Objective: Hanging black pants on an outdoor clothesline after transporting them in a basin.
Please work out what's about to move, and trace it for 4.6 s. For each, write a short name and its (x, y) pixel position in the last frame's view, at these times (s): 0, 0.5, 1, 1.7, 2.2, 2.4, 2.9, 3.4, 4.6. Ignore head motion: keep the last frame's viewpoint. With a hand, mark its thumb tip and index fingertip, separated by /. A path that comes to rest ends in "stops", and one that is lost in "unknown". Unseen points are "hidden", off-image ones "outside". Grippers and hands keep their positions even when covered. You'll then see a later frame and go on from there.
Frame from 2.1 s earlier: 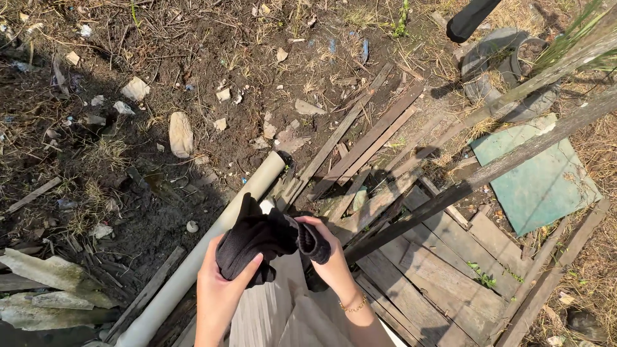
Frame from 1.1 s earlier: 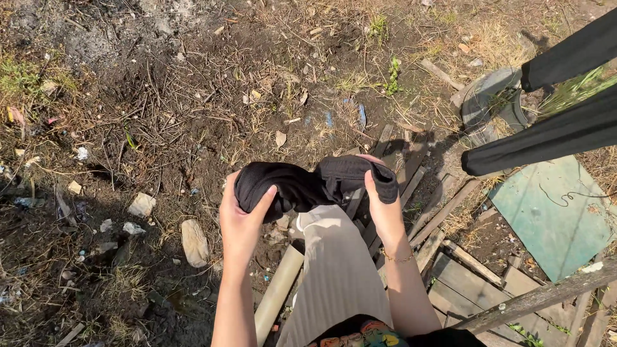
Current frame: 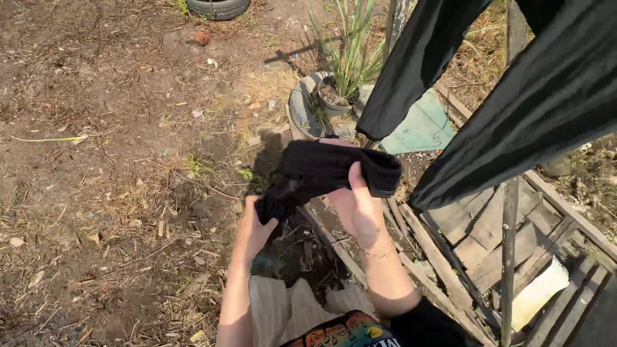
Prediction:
black ribbed pants: (313, 173) (405, 189) (426, 223) (463, 228) (519, 249) (531, 272) (576, 280) (605, 277) outside
left hand: (275, 218)/(260, 197) (341, 229)/(337, 201) (402, 214)/(412, 183) (465, 192)/(467, 187) (551, 199)/(547, 191) (578, 220)/(578, 205) (597, 203)/(589, 186) (575, 214)/(582, 190) outside
right hand: (356, 164)/(328, 146) (474, 184)/(437, 158) (503, 218)/(467, 192) (519, 251)/(545, 242) (566, 320)/(569, 316) (612, 329)/outside outside outside outside

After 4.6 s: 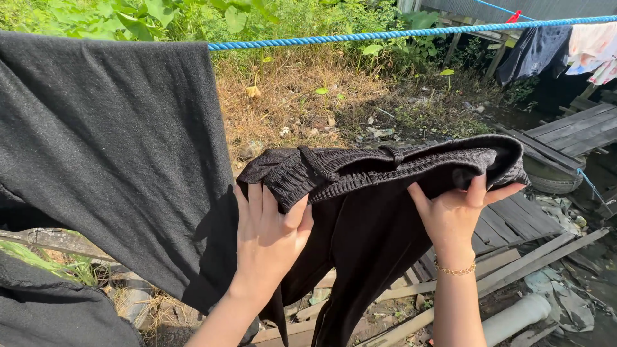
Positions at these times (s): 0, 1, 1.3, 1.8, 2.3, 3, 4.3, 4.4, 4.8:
black ribbed pants: (366, 212) (313, 162) (315, 160) (322, 156) (327, 157) (309, 178) (343, 163) (345, 157) (347, 158)
dark gray pants: (106, 164) (106, 164) (106, 164) (106, 164) (106, 164) (106, 164) (147, 180) (140, 183) (143, 199)
left hand: (307, 206)/(301, 183) (246, 101)/(228, 91) (268, 110)/(251, 93) (259, 114)/(240, 120) (257, 118)/(240, 132) (272, 140)/(260, 122) (326, 131)/(309, 130) (321, 127)/(304, 129) (321, 127)/(295, 130)
right hand: (412, 184)/(462, 175) (352, 90)/(359, 77) (366, 100)/(370, 110) (359, 167)/(393, 148) (411, 115)/(407, 113) (368, 99)/(366, 129) (371, 104)/(374, 125) (385, 92)/(383, 107) (376, 94)/(383, 98)

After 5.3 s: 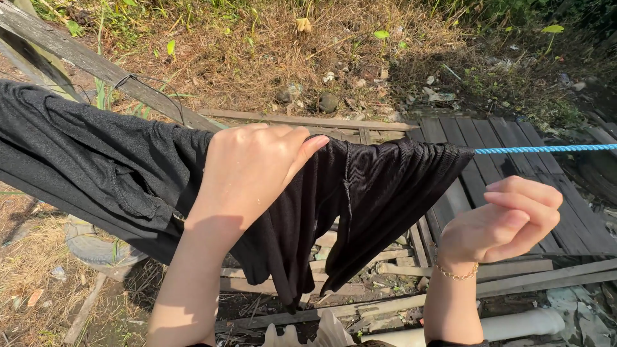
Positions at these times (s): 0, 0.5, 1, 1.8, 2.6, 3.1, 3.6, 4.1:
black ribbed pants: (347, 193) (355, 193) (344, 202) (358, 219) (366, 215) (381, 225) (356, 225) (356, 225)
dark gray pants: (111, 164) (111, 164) (111, 164) (111, 164) (111, 164) (111, 164) (111, 164) (170, 167)
left hand: (321, 147)/(286, 157) (326, 141)/(304, 122) (285, 251)/(264, 244) (289, 256)/(264, 225) (302, 258)/(304, 239) (290, 280)/(290, 253) (25, 260)/outside outside
right hand: (501, 200)/(481, 181) (397, 211)/(396, 196) (405, 216)/(400, 204) (411, 255)/(401, 250) (418, 243)/(415, 227) (427, 254)/(421, 235) (193, 297)/(203, 275) (63, 229)/(65, 190)

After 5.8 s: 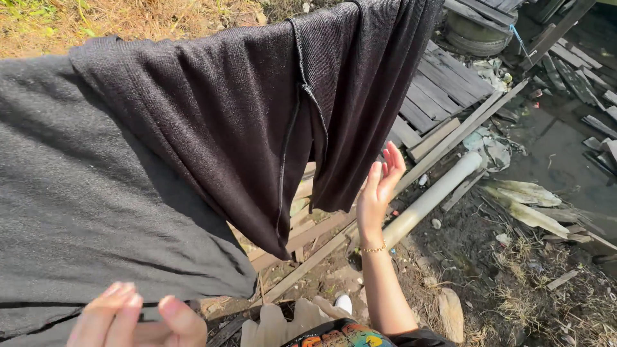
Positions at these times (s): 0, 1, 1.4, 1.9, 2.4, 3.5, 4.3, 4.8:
black ribbed pants: (275, 116) (275, 116) (280, 112) (297, 114) (298, 108) (339, 93) (339, 93) hidden
right hand: (374, 163)/(386, 149) (401, 67)/(423, 44) (425, 4)/(434, 13) outside outside (381, 172)/(393, 153) (481, 210)/(478, 209) (457, 172)/(454, 172)

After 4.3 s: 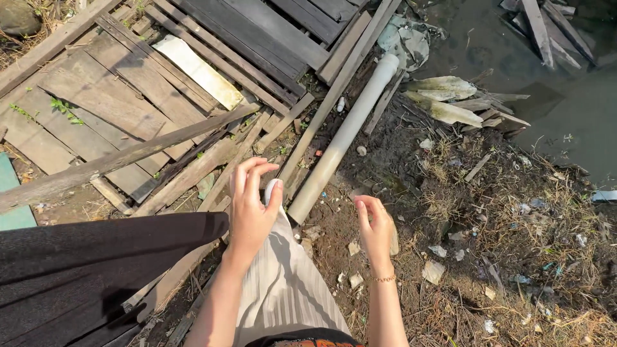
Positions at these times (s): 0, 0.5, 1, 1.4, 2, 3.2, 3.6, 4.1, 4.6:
left hand: (278, 181)/(272, 167) (231, 70)/(225, 64) outside outside outside outside outside outside outside
right hand: (360, 202)/(358, 198) (339, 134)/(337, 133) (262, 12)/(261, 13) outside outside outside outside outside outside

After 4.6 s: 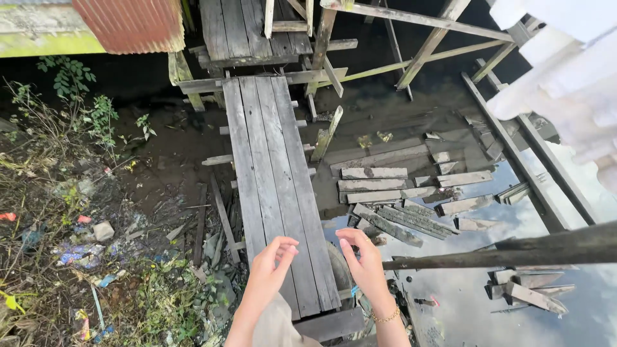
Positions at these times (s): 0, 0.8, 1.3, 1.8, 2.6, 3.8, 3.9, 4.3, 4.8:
left hand: (293, 249)/(294, 243) outside outside outside outside outside outside outside outside
right hand: (344, 243)/(340, 235) outside outside outside outside outside outside outside outside

